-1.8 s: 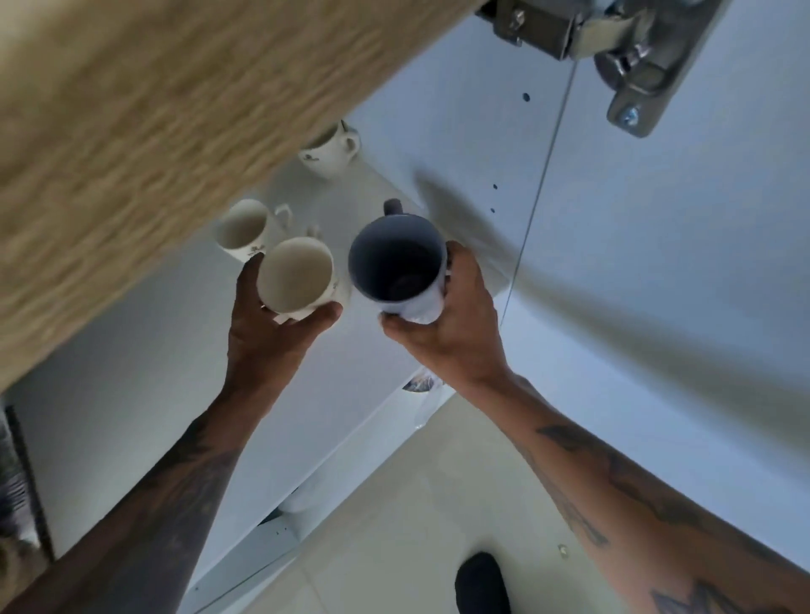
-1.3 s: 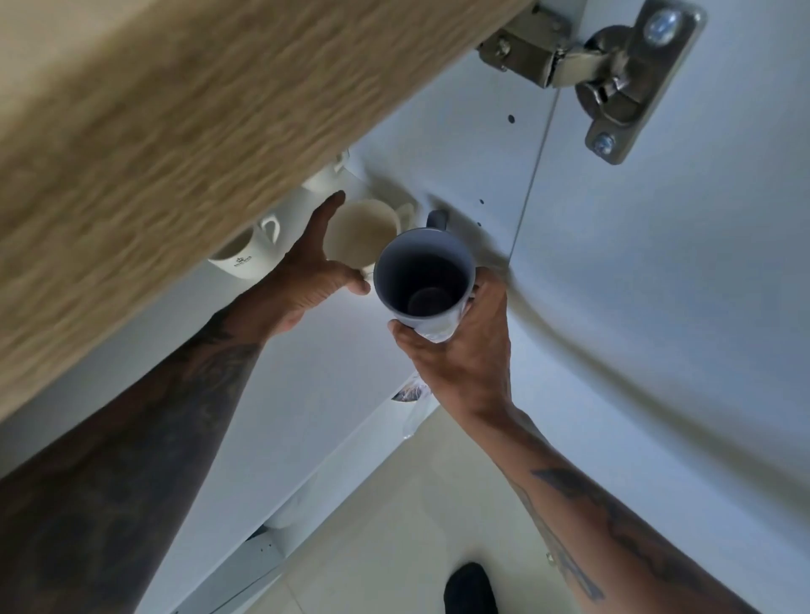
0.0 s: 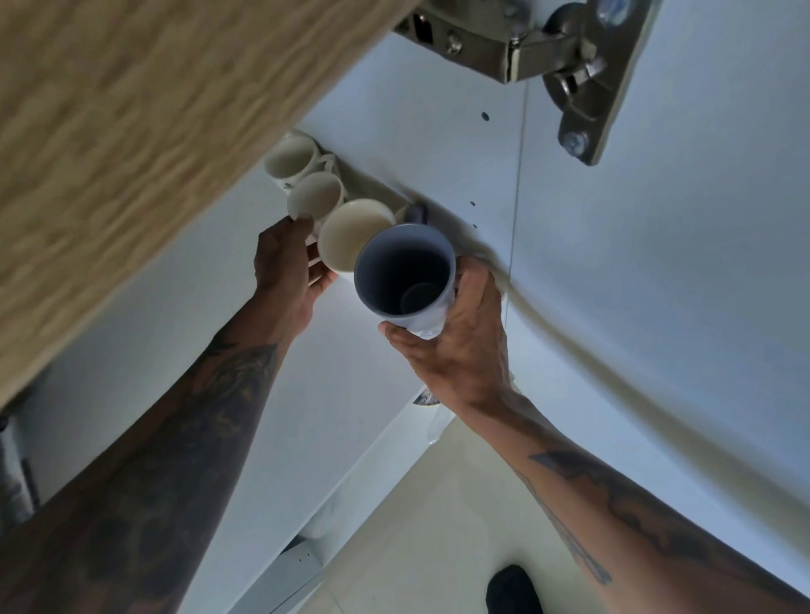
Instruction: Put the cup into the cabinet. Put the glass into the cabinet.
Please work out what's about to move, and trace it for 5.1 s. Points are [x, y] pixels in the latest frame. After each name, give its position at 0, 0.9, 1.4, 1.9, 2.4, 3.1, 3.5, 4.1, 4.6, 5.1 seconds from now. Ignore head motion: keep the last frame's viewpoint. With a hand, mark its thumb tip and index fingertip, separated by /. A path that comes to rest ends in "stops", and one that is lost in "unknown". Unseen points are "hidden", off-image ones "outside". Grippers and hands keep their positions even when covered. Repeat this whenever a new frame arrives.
dark blue mug: [408, 279] [354, 322] [354, 322] hidden hidden hidden hidden hidden hidden hidden

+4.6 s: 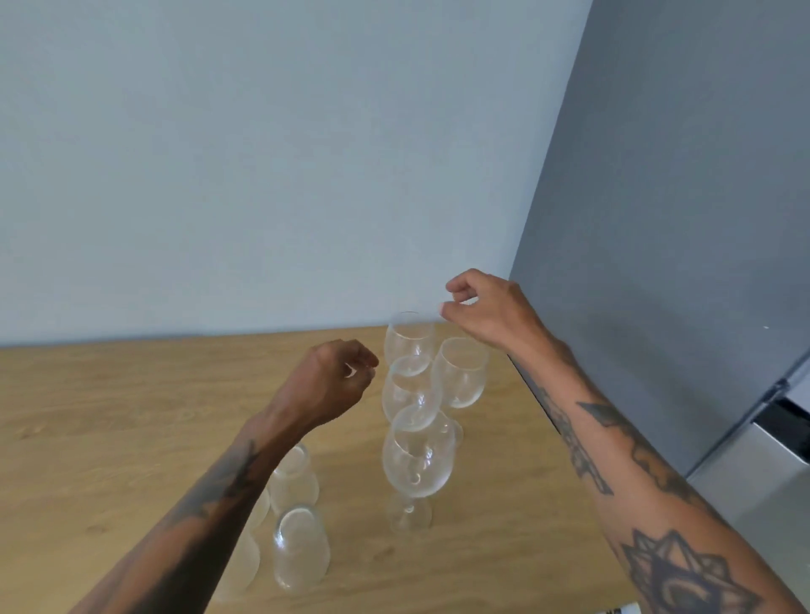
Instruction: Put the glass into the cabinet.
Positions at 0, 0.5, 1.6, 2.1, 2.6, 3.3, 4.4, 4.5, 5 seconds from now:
clear wine glass: [418, 461] [421, 456] [386, 482] stops
clear wine glass: [459, 376] [458, 377] [458, 462] stops
clear wine glass: [411, 394] [411, 394] [411, 394] [378, 398] [368, 405] [369, 406] [379, 400] stops
clear wine glass: [410, 343] [410, 343] [410, 343] [418, 357] [425, 389] [425, 387] [435, 386] stops
left hand: [368, 368]/[376, 365] [464, 470]/[405, 396] [425, 380]/[417, 327] [393, 406]/[382, 348] [387, 417]/[373, 358] [386, 416]/[370, 358] [196, 484]/[181, 441] [207, 534]/[184, 483] [241, 582]/[218, 522]
right hand: [446, 304]/[448, 286] [451, 386]/[459, 338] [454, 330]/[443, 294] [422, 365]/[417, 317] [435, 408]/[416, 347] [433, 409]/[420, 350] [219, 473]/[233, 416] [221, 526]/[236, 473] [273, 579]/[285, 518]

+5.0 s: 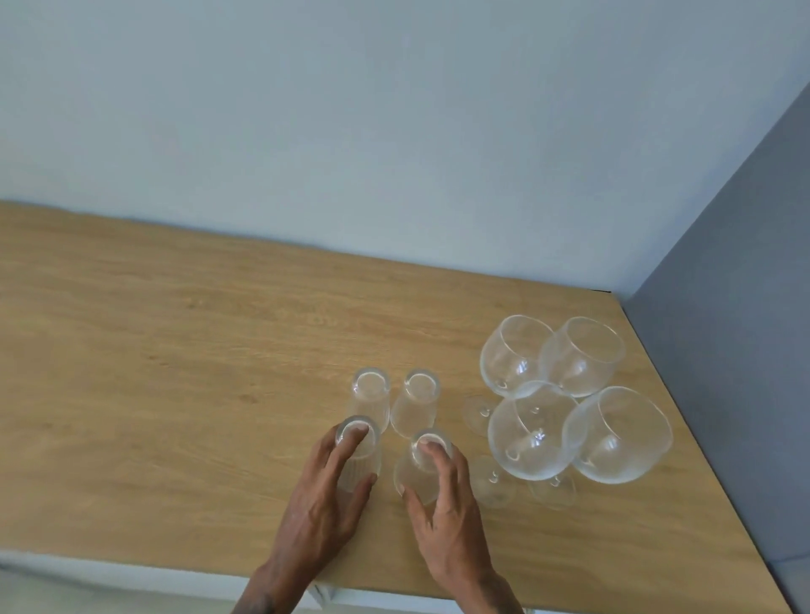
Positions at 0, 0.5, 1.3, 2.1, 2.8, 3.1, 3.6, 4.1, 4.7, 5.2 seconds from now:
ribbed clear tumbler: [358, 453] [350, 470] outside outside [395, 543] [394, 512] [401, 565] stops
ribbed clear tumbler: [423, 466] [422, 470] outside outside [439, 545] [426, 517] [434, 564] stops
ribbed clear tumbler: [370, 396] [370, 396] [370, 396] [370, 396] [370, 396] [370, 396] [370, 396] [370, 396] [371, 395] [360, 417]
left hand: [374, 480]/[363, 424] [374, 502]/[358, 439] outside outside [406, 544]/[388, 514] [402, 512]/[386, 482] [389, 580]/[370, 538] outside [396, 420]/[379, 377] [386, 440]/[363, 402]
right hand: [403, 487]/[423, 438] [398, 495]/[422, 436] outside outside [429, 541]/[440, 511] [417, 512]/[426, 480] [421, 561]/[443, 514] outside [401, 409]/[429, 372] [395, 434]/[425, 401]

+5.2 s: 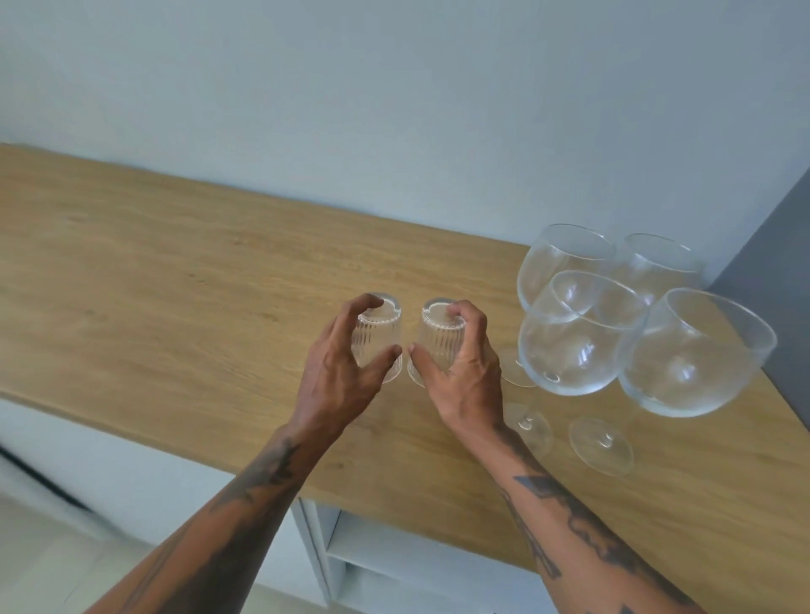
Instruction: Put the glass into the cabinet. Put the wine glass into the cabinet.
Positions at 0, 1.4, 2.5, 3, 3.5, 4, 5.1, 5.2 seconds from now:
ribbed clear tumbler: [377, 337] [404, 532] [412, 526] stops
ribbed clear tumbler: [438, 341] [450, 540] stops
clear wine glass: [577, 339] [577, 339] [577, 339] [577, 339] [547, 353] [584, 555] [520, 568] [525, 546]
clear wine glass: [691, 356] [691, 356] [691, 356] [691, 356] [699, 375] outside outside [607, 598]
left hand: [400, 351]/[379, 303] [420, 552]/[404, 519] outside [544, 441]/[518, 400] [553, 408]/[554, 429] outside [510, 592]/[509, 604] [513, 569]/[509, 578]
right hand: [410, 346]/[447, 309] [427, 553]/[456, 530] outside [646, 450]/[650, 420] [629, 419]/[627, 446] outside outside [561, 591]/[559, 586]

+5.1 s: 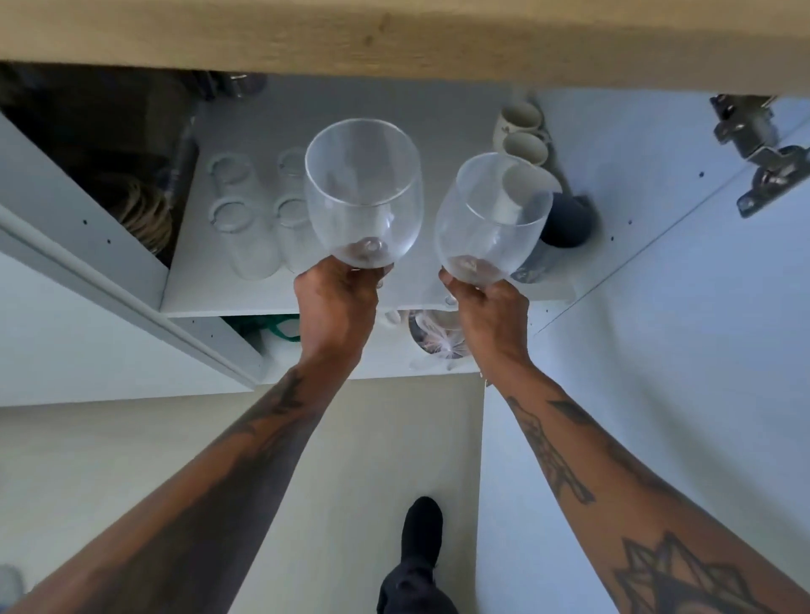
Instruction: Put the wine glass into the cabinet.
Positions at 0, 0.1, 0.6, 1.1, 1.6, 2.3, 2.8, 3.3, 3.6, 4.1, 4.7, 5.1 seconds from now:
clear wine glass: [364, 199] [378, 178] [388, 133] [393, 128] stops
clear wine glass: [491, 222] [484, 197] [474, 131] stops
clear wine glass: outside outside outside outside outside outside hidden hidden [306, 254] [386, 221] [392, 181] [406, 176]
clear wine glass: outside outside outside outside outside outside hidden hidden [612, 250] [496, 205] [480, 179] [498, 177]
left hand: [379, 261]/[381, 274] [385, 242]/[383, 255] [385, 196]/[384, 198] [387, 196]/[358, 172] unknown
right hand: [447, 270]/[448, 276] [446, 250]/[446, 250] [448, 188]/[444, 192] [442, 187]/[461, 178] [382, 274]/[412, 203] outside outside unknown

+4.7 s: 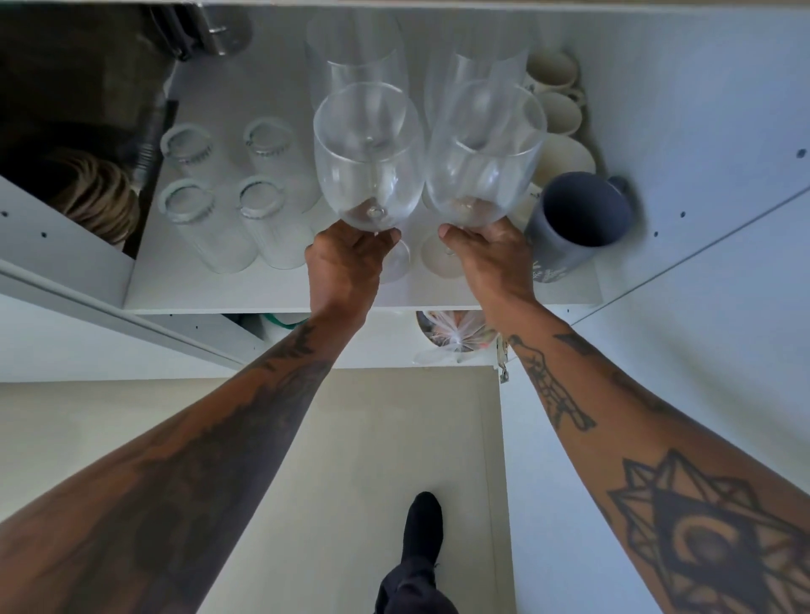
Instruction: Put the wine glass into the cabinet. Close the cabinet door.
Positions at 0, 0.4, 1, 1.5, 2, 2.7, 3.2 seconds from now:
white cabinet door: [709, 367] [709, 367] [675, 527] [653, 411] [323, 421] [257, 260] [147, 193]
left hand: [392, 233]/[382, 224] [371, 339]/[383, 311] unknown
right hand: [442, 227]/[453, 211] [480, 341]/[505, 351] unknown

